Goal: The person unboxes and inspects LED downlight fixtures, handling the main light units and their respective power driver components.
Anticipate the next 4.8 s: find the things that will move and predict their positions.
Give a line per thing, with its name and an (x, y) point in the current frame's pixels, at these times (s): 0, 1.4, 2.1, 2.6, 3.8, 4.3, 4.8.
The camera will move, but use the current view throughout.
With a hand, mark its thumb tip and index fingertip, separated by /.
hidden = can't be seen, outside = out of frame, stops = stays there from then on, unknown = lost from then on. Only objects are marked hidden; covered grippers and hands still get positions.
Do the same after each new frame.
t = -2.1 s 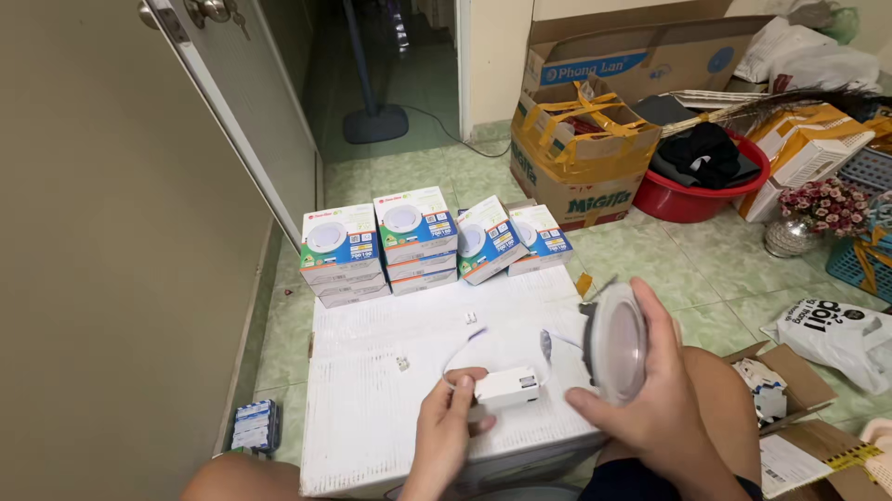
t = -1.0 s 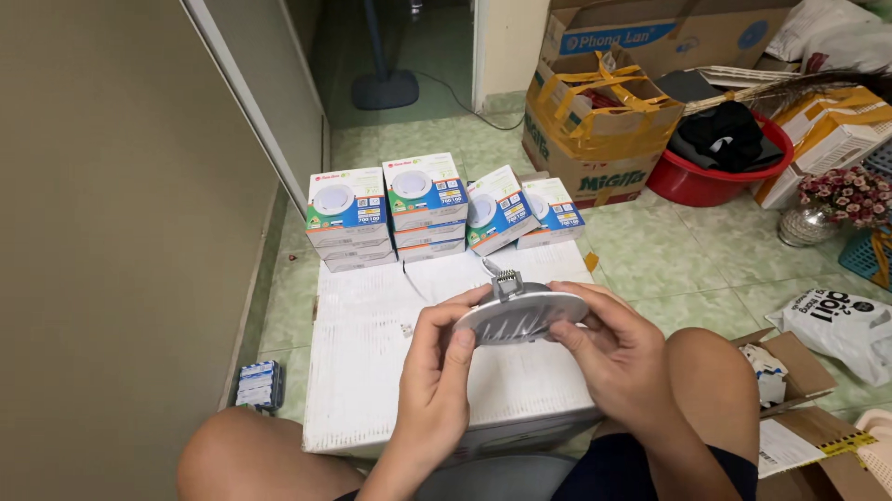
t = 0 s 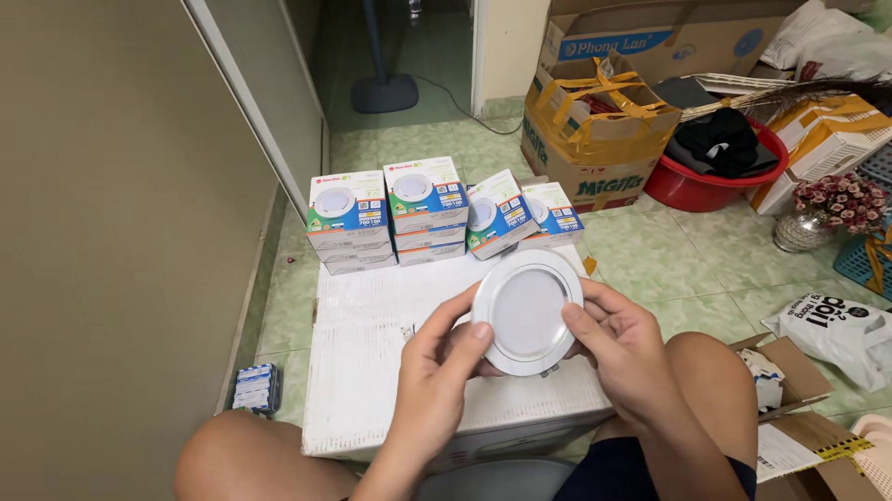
round white LED downlight: (527, 313) (519, 312) (515, 312) (514, 311) (508, 322) (507, 327) (508, 318)
left hand: (486, 328)/(488, 287) (474, 316)/(474, 289) (468, 314)/(474, 296) (472, 317)/(472, 298) (471, 327)/(470, 311) (475, 338)/(468, 310) (451, 305)/(462, 283)
right hand: (565, 308)/(554, 282) (568, 302)/(547, 280) (567, 307)/(545, 270) (561, 311)/(547, 275) (545, 333)/(543, 303) (546, 334)/(547, 297) (561, 322)/(535, 305)

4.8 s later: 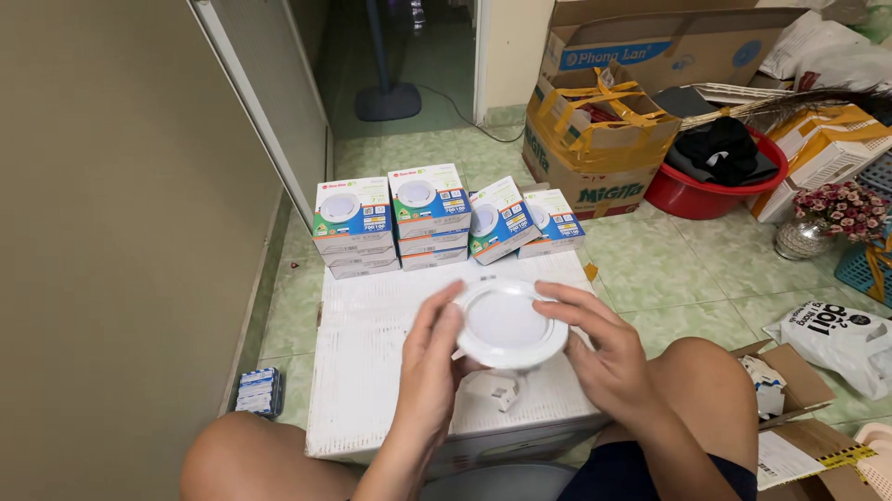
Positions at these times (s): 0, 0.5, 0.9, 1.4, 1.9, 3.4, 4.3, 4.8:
round white LED downlight: (510, 323) (518, 307) stops
white LED driver box with cable: (503, 392) (586, 462) (562, 410) (554, 382) (564, 418) (551, 399) (551, 418) (546, 401)
left hand: (454, 309)/(465, 288) (479, 313)/(493, 313) (480, 311)/(495, 308) (480, 313)/(497, 302) (477, 315)/(494, 313) (484, 323)/(492, 309) (480, 316)/(487, 314) (477, 313)/(485, 308)
right hand: (562, 327)/(536, 310) (562, 299)/(548, 323) (561, 301)/(550, 326) (569, 299)/(550, 320) (562, 304)/(549, 323) (572, 298)/(557, 321) (570, 301)/(557, 320) (569, 306)/(552, 324)

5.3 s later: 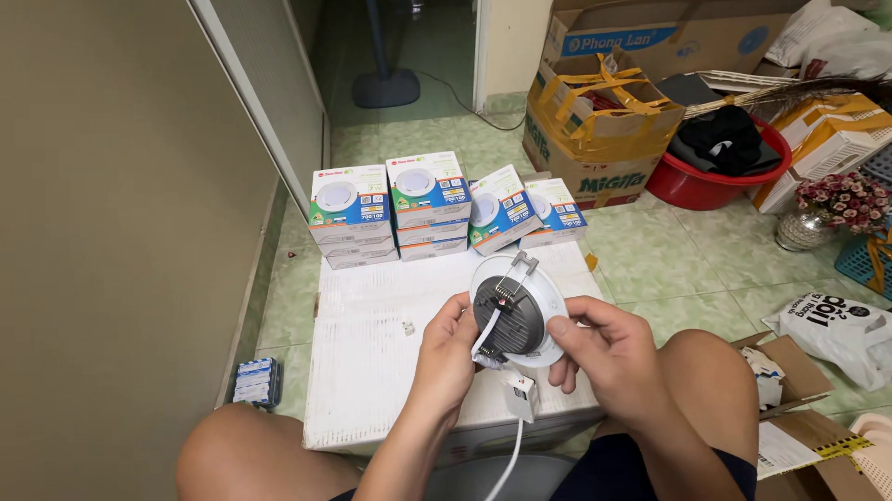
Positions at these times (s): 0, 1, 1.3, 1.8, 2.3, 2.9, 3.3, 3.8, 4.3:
round white LED downlight: (516, 310) (484, 182) (494, 189) (500, 267) (485, 293) (426, 267) stops
white LED driver box with cable: (521, 397) (513, 313) (548, 348) (506, 371) (477, 320) (481, 297) (486, 304) (485, 296) (493, 299)
left hand: (481, 304)/(496, 301) (477, 267)/(482, 240) (547, 363)/(558, 333) (545, 346)/(517, 314) (517, 358)/(481, 263) (490, 332)/(474, 257) (485, 344)/(482, 260) (486, 330)/(479, 267) (504, 328)/(485, 266)
right hand: (555, 324)/(544, 324) (590, 221)/(574, 244) (595, 221)/(600, 247) (562, 276)/(564, 296) (534, 305)/(548, 331) (499, 330)/(495, 267) (497, 334)/(491, 268) (494, 334)/(490, 264) (503, 320)/(506, 274)

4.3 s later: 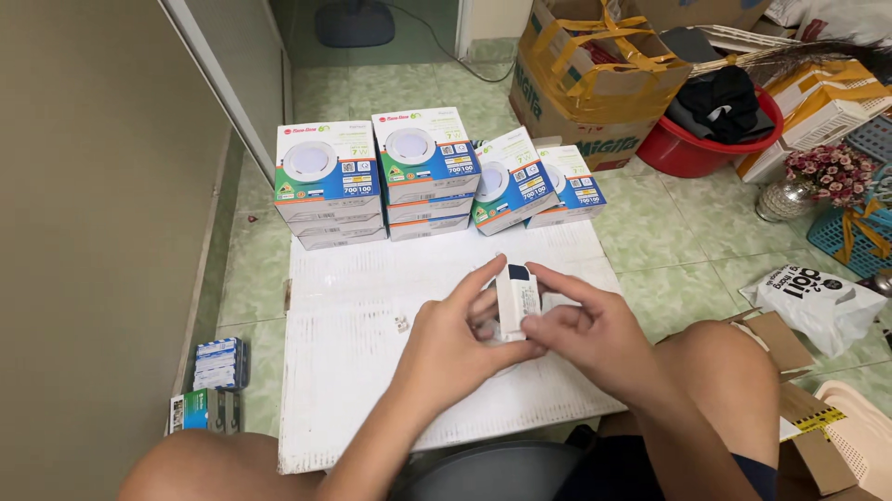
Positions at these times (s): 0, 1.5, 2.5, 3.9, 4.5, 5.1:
white LED driver box with cable: (517, 301) (540, 301) (530, 305) (513, 302) (507, 299) (505, 303)
left hand: (539, 343)/(508, 260) (539, 360)/(515, 274) (513, 332)/(510, 279) (515, 343)/(487, 278) (497, 301)/(493, 267) (496, 303)/(503, 277)
right hand: (529, 325)/(528, 266) (551, 307)/(512, 295) (523, 339)/(519, 277) (524, 340)/(534, 307) (535, 329)/(529, 309) (530, 335)/(516, 322)

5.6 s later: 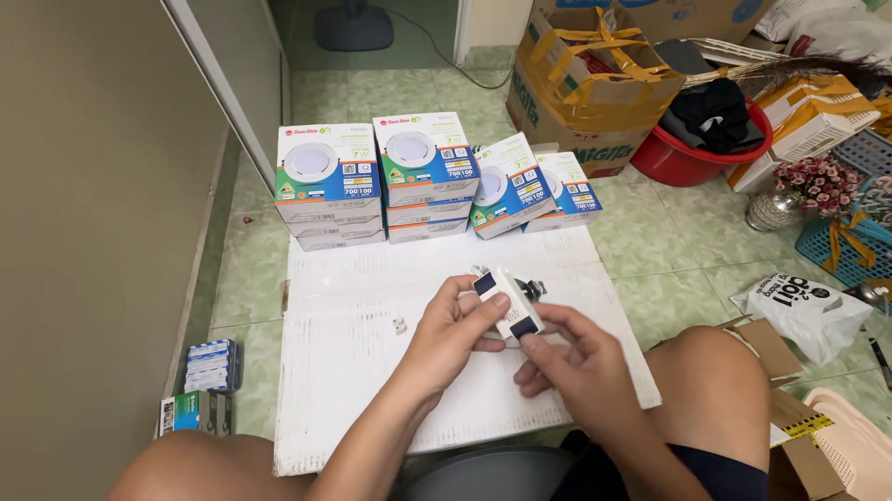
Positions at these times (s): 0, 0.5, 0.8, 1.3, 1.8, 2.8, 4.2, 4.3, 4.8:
round white LED downlight: (525, 295) (525, 295) (525, 295) (525, 295) (525, 295) (503, 314) (513, 334) (514, 335) (510, 342)
white LED driver box with cable: (507, 306) (505, 317) (507, 315) (520, 311) (525, 319) (468, 389) (550, 400) (557, 394) (576, 358)
left hand: (501, 298)/(496, 291) (506, 299)/(483, 295) (494, 283)/(493, 307) (522, 314)/(508, 292) (537, 341)/(514, 316) (473, 319)/(480, 338) (505, 314)/(476, 332) (511, 314)/(484, 319) (514, 303)/(518, 296)
right hand: (526, 343)/(526, 312) (529, 368)/(525, 314) (528, 368)/(520, 299) (530, 343)/(532, 300) (530, 342)/(520, 324) (500, 346)/(505, 284) (532, 423)/(533, 367) (538, 422)/(544, 361) (569, 363)/(558, 329)

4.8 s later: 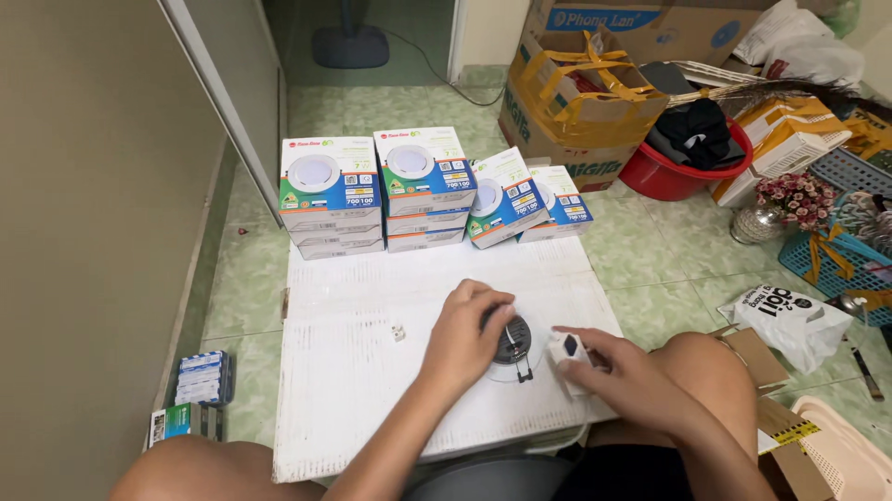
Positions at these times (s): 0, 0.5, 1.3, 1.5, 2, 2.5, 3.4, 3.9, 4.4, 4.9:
round white LED downlight: (509, 341) (510, 342) (504, 350) (504, 352) (504, 352) (504, 352) (499, 345) (497, 344) (495, 351) (507, 366)
white LED driver box with cable: (570, 362) (578, 382) (581, 348) (551, 336) (547, 339) (578, 311) (530, 316) (531, 320) hidden hidden
left hand: (510, 308)/(514, 301) (498, 324)/(523, 308) (493, 334)/(504, 318) (493, 334)/(504, 322) (492, 333)/(503, 326) (494, 334)/(505, 322) (493, 328)/(464, 299) (465, 321)/(463, 308) (449, 333)/(457, 326) (474, 297)/(474, 284)
right hand: (563, 366)/(553, 334) (579, 367)/(559, 350) (585, 366)/(559, 339) (563, 339)/(553, 358) (560, 342)/(543, 340) (565, 322)/(572, 325) (531, 320)/(528, 306) (533, 323)/(538, 307) (482, 379)/(505, 295) (500, 399)/(498, 303)

